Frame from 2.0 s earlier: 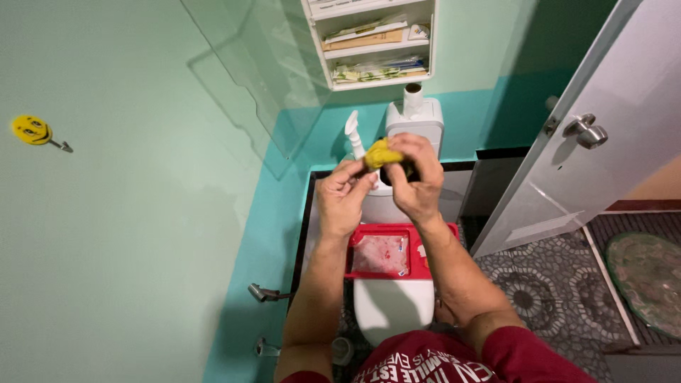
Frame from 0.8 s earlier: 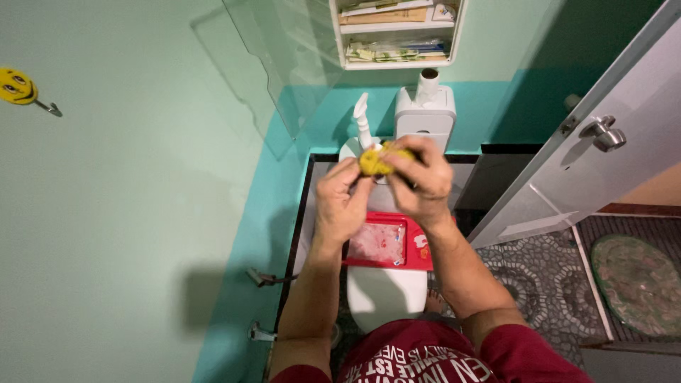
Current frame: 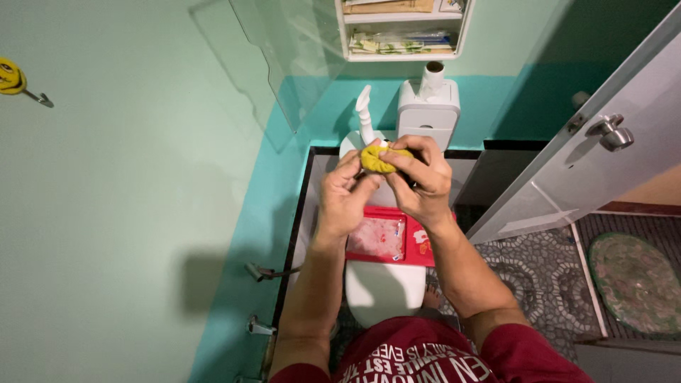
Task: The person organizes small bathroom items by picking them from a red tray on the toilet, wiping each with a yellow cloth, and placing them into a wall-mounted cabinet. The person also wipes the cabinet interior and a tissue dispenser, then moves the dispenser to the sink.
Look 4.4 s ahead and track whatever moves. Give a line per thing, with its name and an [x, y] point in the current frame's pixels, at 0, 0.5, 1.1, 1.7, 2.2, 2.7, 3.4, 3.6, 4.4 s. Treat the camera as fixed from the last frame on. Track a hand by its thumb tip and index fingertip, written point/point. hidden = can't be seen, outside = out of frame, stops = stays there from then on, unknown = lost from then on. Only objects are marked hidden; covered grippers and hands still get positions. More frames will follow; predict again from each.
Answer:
yellow and black cloth: [381, 160] [400, 147] [477, 86] [478, 68] [464, 65] [462, 66] [459, 70] [462, 68] [454, 115]
small white tube: [383, 145] [396, 132] [437, 90] outside outside outside outside outside hidden
left hand: [380, 173]/[377, 142] [389, 158]/[395, 131] [439, 101]/[441, 89] outside outside outside outside outside [447, 112]/[440, 95]
right hand: [388, 170]/[386, 153] [404, 158]/[403, 143] [480, 94]/[486, 78] [476, 75]/[484, 58] [464, 71]/[470, 56] [463, 71]/[467, 57] [459, 74]/[462, 61] [462, 73]/[467, 58] [465, 98]/[455, 92]

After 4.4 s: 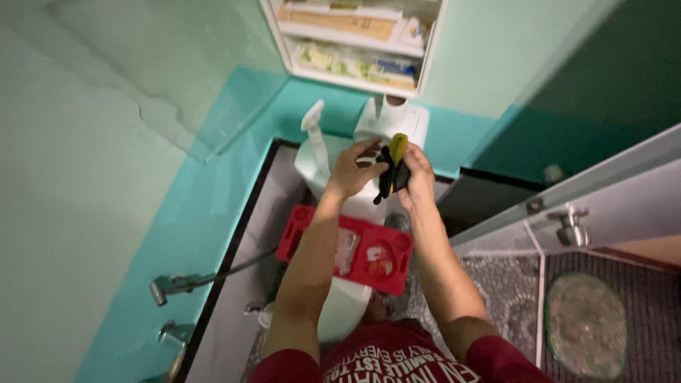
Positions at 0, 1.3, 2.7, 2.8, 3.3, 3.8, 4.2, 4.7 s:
yellow and black cloth: [394, 165] [386, 302] [379, 292] [382, 290] [370, 290] [358, 303] [351, 313] [340, 299]
mini toothpaste tube with red cap: hidden hidden hidden hidden [353, 278] [335, 287] [308, 283] [301, 322]
left hand: [383, 165]/[379, 142] [350, 290]/[345, 270] [356, 274]/[353, 269] [357, 270]/[354, 262] [352, 282]/[351, 278] [340, 304]/[334, 284] [305, 296]/[298, 270] [291, 335]/[282, 318]
right hand: [408, 149]/[399, 139] [380, 301]/[383, 294] [374, 291]/[376, 284] [378, 288]/[379, 280] [375, 296]/[370, 281] [349, 301]/[351, 286] [341, 315]/[352, 297] [335, 301]/[337, 278]

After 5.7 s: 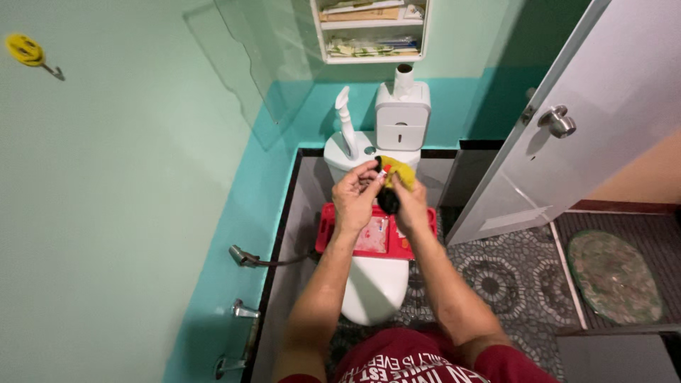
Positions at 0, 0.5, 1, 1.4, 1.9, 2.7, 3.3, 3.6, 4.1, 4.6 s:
yellow and black cloth: [395, 179] [409, 162] [433, 92] [431, 76] [431, 75] [429, 102] [422, 207] [426, 231] [415, 227] [412, 231]
mini toothpaste tube with red cap: [383, 172] [376, 144] [398, 59] [410, 2] [414, 2] [409, 17] stops
left hand: [380, 179]/[375, 163] [378, 143]/[371, 129] [397, 64]/[391, 59] [407, 9]/[405, 2] [414, 11]/[412, 4] [399, 92]/[395, 91] [379, 223]/[375, 218] [392, 239]/[389, 238] [395, 219]/[393, 213] [396, 224]/[397, 225]
right hand: [393, 176]/[389, 168] [411, 159]/[406, 150] [434, 91]/[430, 85] [433, 73]/[429, 70] [432, 71]/[428, 68] [431, 94]/[424, 95] [422, 198]/[417, 197] [423, 223]/[421, 220] [412, 219]/[410, 220] [409, 223]/[407, 223]

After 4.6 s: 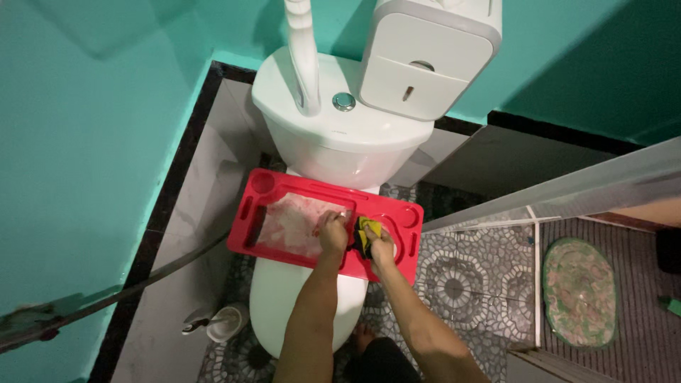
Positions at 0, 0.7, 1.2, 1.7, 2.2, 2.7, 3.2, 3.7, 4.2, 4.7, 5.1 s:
yellow and black cloth: [367, 234] [377, 221] [500, 288] outside outside hidden hidden hidden hidden hidden hidden
mini toothpaste tube with white cap: [343, 216] [342, 181] [436, 333] [367, 232] [329, 265] [346, 316] outside hidden hidden hidden hidden
left hand: [344, 214]/[345, 216] [334, 194]/[317, 166] [437, 318]/[457, 290] [349, 273]/[344, 236] [312, 304]/[330, 261] [274, 381]/[310, 345] outside unknown
right hand: [365, 223]/[362, 220] [378, 228]/[374, 197] [506, 288]/[526, 222] outside unknown

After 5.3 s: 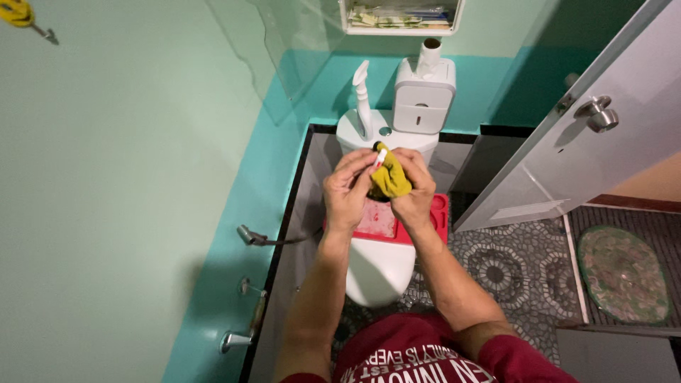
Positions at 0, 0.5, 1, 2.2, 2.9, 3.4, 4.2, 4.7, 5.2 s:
yellow and black cloth: [389, 176] [411, 145] [454, 66] [449, 42] [436, 39] [395, 65] [408, 88] [441, 74] [467, 62]
mini toothpaste tube with white cap: [380, 159] [394, 145] [419, 43] outside outside stops
clear cabinet door: [298, 37] [298, 37] [298, 37] [298, 37] [298, 37] outside outside outside outside
left hand: [373, 169]/[375, 157] [397, 152]/[396, 135] [420, 35]/[413, 24] outside outside [265, 33]/[220, 35] [332, 54]/[324, 41] [416, 35]/[404, 19] outside
right hand: [381, 173]/[387, 157] [408, 143]/[407, 131] [452, 59]/[455, 50] [447, 37]/[450, 31] [436, 33]/[438, 22] [393, 57]/[392, 52] [405, 86]/[408, 75] [438, 73]/[442, 59] [464, 58]/[470, 48]

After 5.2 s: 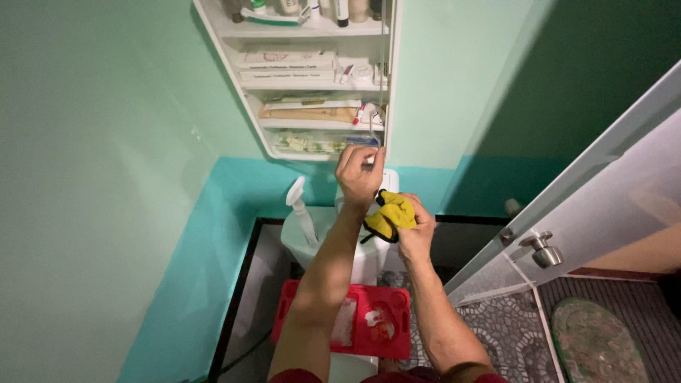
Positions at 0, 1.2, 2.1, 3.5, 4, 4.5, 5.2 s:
yellow and black cloth: [390, 215] [415, 178] [339, 244] [310, 299] [337, 255] [340, 170] [355, 58]
clear cabinet door: [303, 72] [300, 69] [308, 110] stops
left hand: [381, 148]/[374, 151] [379, 142]/[377, 133] [337, 209]/[347, 202] [297, 253]/[294, 240] [312, 244]/[314, 226] [324, 161]/[330, 144] [403, 57]/[372, 9]
right hand: [387, 212]/[392, 201] [429, 172]/[419, 159] [350, 226]/[356, 194] [347, 258]/[346, 252] [336, 196]/[337, 192] [360, 118]/[366, 99] [399, 79]/[398, 26]

